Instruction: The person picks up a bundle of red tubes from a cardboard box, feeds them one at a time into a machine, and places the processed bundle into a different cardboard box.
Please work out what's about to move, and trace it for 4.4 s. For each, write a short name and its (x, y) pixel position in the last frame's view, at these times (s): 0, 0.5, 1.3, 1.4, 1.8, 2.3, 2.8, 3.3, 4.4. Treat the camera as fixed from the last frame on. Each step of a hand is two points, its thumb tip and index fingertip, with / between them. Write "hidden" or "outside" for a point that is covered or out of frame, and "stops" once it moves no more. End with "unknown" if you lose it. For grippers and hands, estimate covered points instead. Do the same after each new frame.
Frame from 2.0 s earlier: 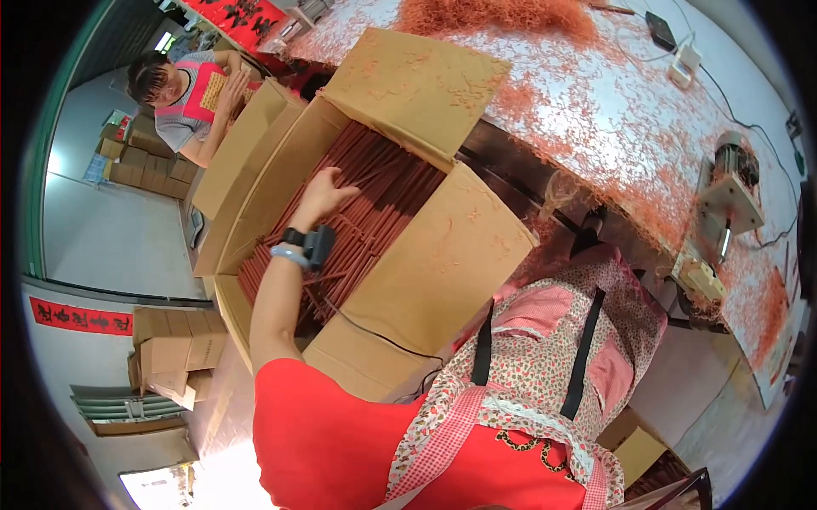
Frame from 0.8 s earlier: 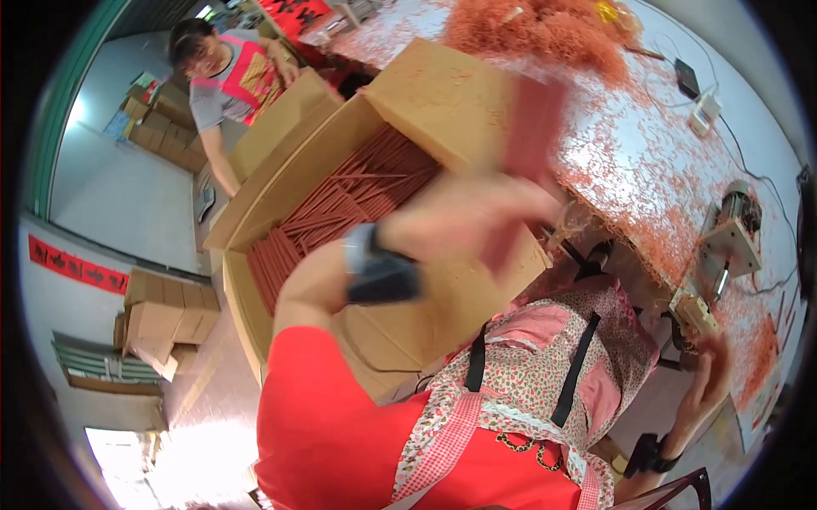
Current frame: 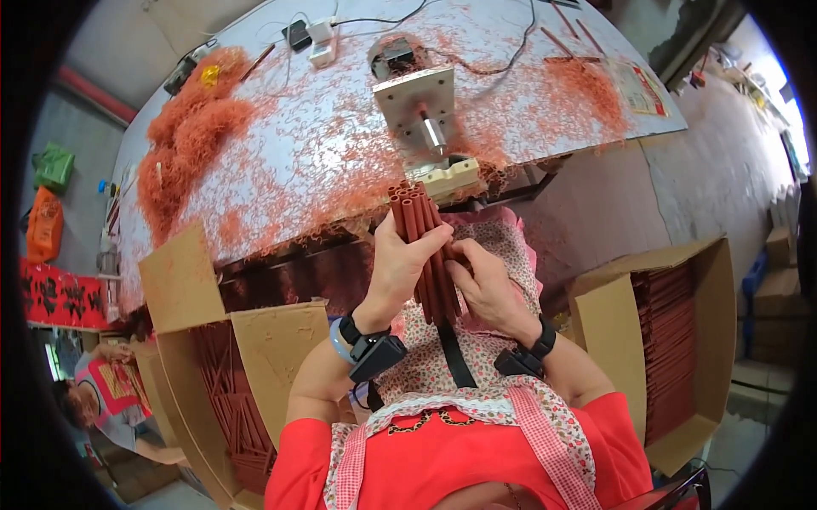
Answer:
bundle of red tubes: (424, 249) (424, 296) (429, 239) (427, 252) (427, 283) (433, 234) (435, 274) (440, 231) (449, 251)
left hand: (442, 231)/(432, 209) (434, 288)/(441, 273) (449, 225)/(440, 206) (445, 241)/(440, 220) (439, 278)/(441, 260) (449, 226)/(452, 215) (446, 278)/(449, 265) (451, 228)/(450, 215) (437, 260)/(442, 255)
right hand: (455, 259)/(453, 244) (461, 206)/(444, 212) (461, 253)/(458, 237) (462, 250)/(454, 235) (465, 260)/(454, 245) (468, 264)/(460, 246) (471, 261)/(468, 238) (460, 276)/(455, 256) (474, 266)/(469, 250)

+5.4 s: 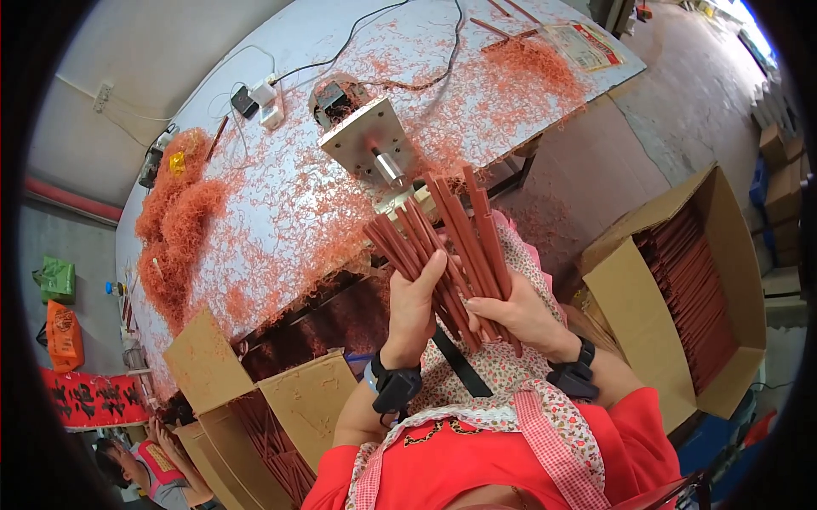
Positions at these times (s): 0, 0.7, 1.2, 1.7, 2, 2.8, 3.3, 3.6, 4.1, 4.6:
bundle of red tubes: (449, 261) (440, 241) (448, 249) (444, 242) (454, 251) (466, 241) (475, 253) (473, 243) (470, 244) (474, 264)
left hand: (436, 249)/(444, 240) (432, 231)/(437, 227) (437, 233)/(443, 229) (442, 228)/(447, 224) (437, 223)/(444, 226) (441, 221)/(458, 233) (440, 219)/(457, 229) (434, 217)/(450, 230) (437, 218)/(454, 229) (427, 220)/(441, 255)
right hand: (469, 302)/(458, 278) (463, 284)/(455, 265) (471, 295)/(465, 277) (473, 291)/(468, 276) (469, 301)/(463, 277) (483, 300)/(472, 260) (481, 317)/(472, 281) (478, 302)/(468, 273) (480, 297)/(469, 266) (478, 314)/(469, 292)

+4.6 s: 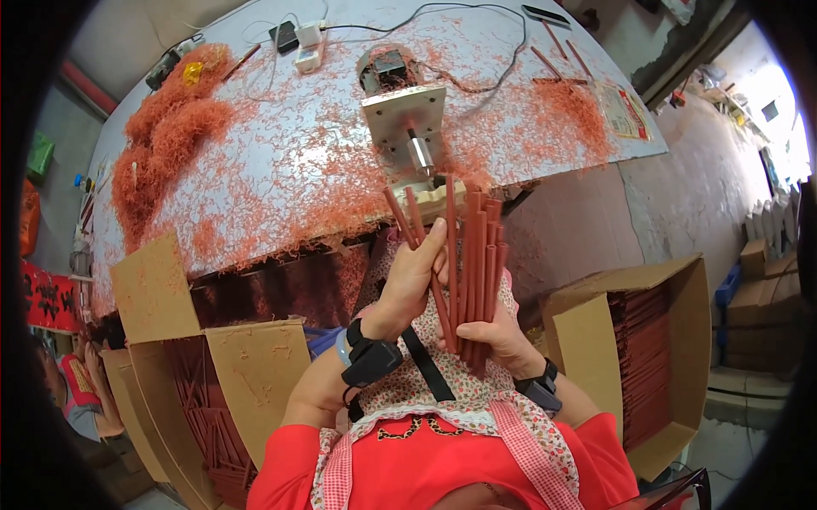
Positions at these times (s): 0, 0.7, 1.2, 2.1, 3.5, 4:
bundle of red tubes: (470, 274) (491, 250) (477, 251) (443, 336) (410, 262) (425, 301)
left hand: (439, 217)/(440, 256) (443, 217)/(456, 235) (434, 219)/(450, 228) (469, 318)/(469, 298) (434, 257)/(432, 241) (440, 298)/(439, 282)
right hand: (461, 323)/(454, 298) (462, 310)/(467, 274) (467, 305)/(468, 262) (459, 293)/(447, 239) (448, 271)/(440, 259) (451, 267)/(436, 246)

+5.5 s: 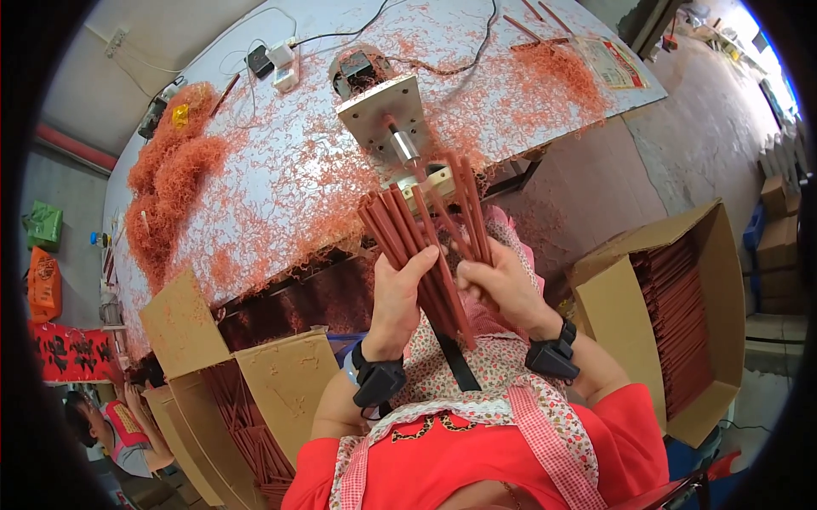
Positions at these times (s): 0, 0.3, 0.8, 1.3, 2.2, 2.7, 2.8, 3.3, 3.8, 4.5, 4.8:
bundle of red tubes: (428, 255) (438, 251) (443, 252) (439, 261) (444, 250) (459, 253) (459, 259) (450, 250) (456, 233) (459, 247) (458, 233)
left hand: (433, 254)/(430, 236) (436, 244)/(436, 229) (441, 249)/(445, 238) (436, 277)/(439, 263) (442, 231)/(447, 222) (454, 266)/(460, 260) (453, 279)/(459, 273) (440, 250)/(445, 245) (448, 218)/(456, 219) (449, 230)/(461, 239) (448, 216)/(462, 225)
right hand: (460, 266)/(451, 249) (460, 272)/(455, 255) (466, 276)/(459, 253) (464, 272)/(458, 257) (460, 298)/(456, 267) (468, 275)/(462, 256) (469, 278)/(465, 267) (469, 282)/(465, 258) (470, 278)/(465, 255) (475, 298)/(472, 274) (470, 285)/(467, 257)

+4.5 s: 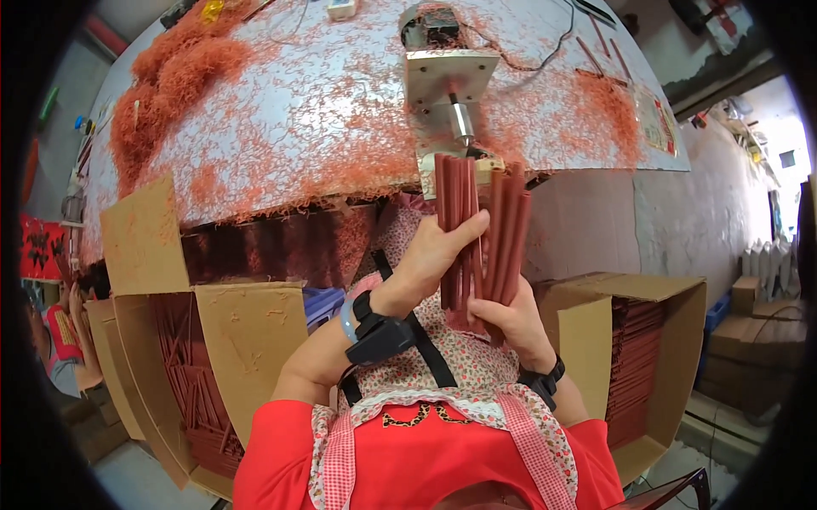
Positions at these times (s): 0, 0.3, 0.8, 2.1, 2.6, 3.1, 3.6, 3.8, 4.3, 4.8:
bundle of red tubes: (481, 242) (485, 228) (491, 237) (492, 256) (501, 245) (478, 250) (476, 248) (475, 251) (483, 277) (504, 270)
left hand: (480, 223)/(484, 234) (484, 209)/(490, 221) (482, 213)/(486, 225) (481, 212)/(495, 222) (473, 201)/(479, 214) (476, 207)/(484, 218) (471, 209)/(486, 221) (466, 212)/(480, 222) (464, 221)/(455, 236) (498, 251)/(478, 258)
right hand: (481, 298)/(482, 272) (482, 284)/(482, 254) (484, 290)/(481, 257) (473, 308)/(483, 263) (487, 294)/(490, 253) (466, 310)/(481, 261) (469, 300)/(476, 264) (466, 306)/(464, 271) (468, 320)/(457, 285) (470, 312)/(473, 276)

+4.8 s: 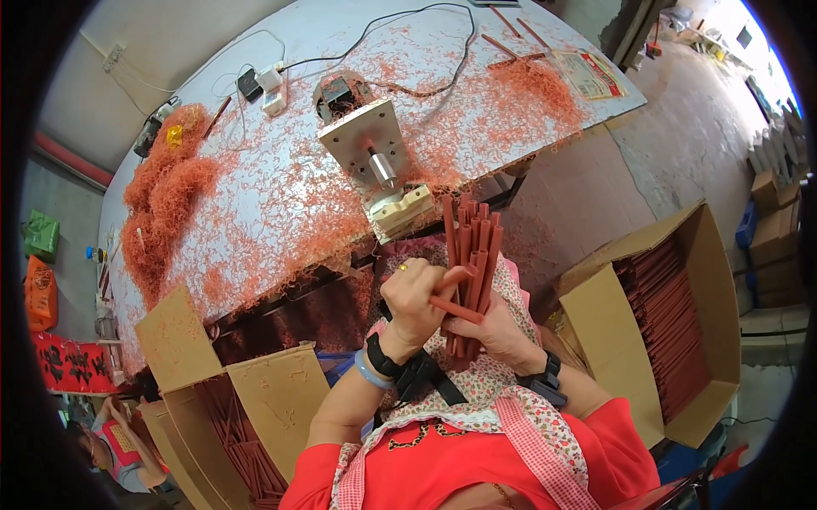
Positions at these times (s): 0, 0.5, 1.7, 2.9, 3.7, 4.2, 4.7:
bundle of red tubes: (468, 278) (481, 279) (469, 265) (691, 382) hidden hidden hidden
left hand: (451, 264)/(440, 275) (431, 232)/(443, 251) (422, 228)/(438, 235) (448, 257)/(455, 255) (343, 280)/(358, 277) (228, 432)/(222, 431) (267, 407)/(249, 403)
right hand: (449, 325)/(447, 292) (463, 321)/(461, 287) (459, 310)/(453, 276) (685, 378)/(693, 391) (696, 349)/(704, 352) (625, 179)/(621, 161) (536, 225)/(530, 205)

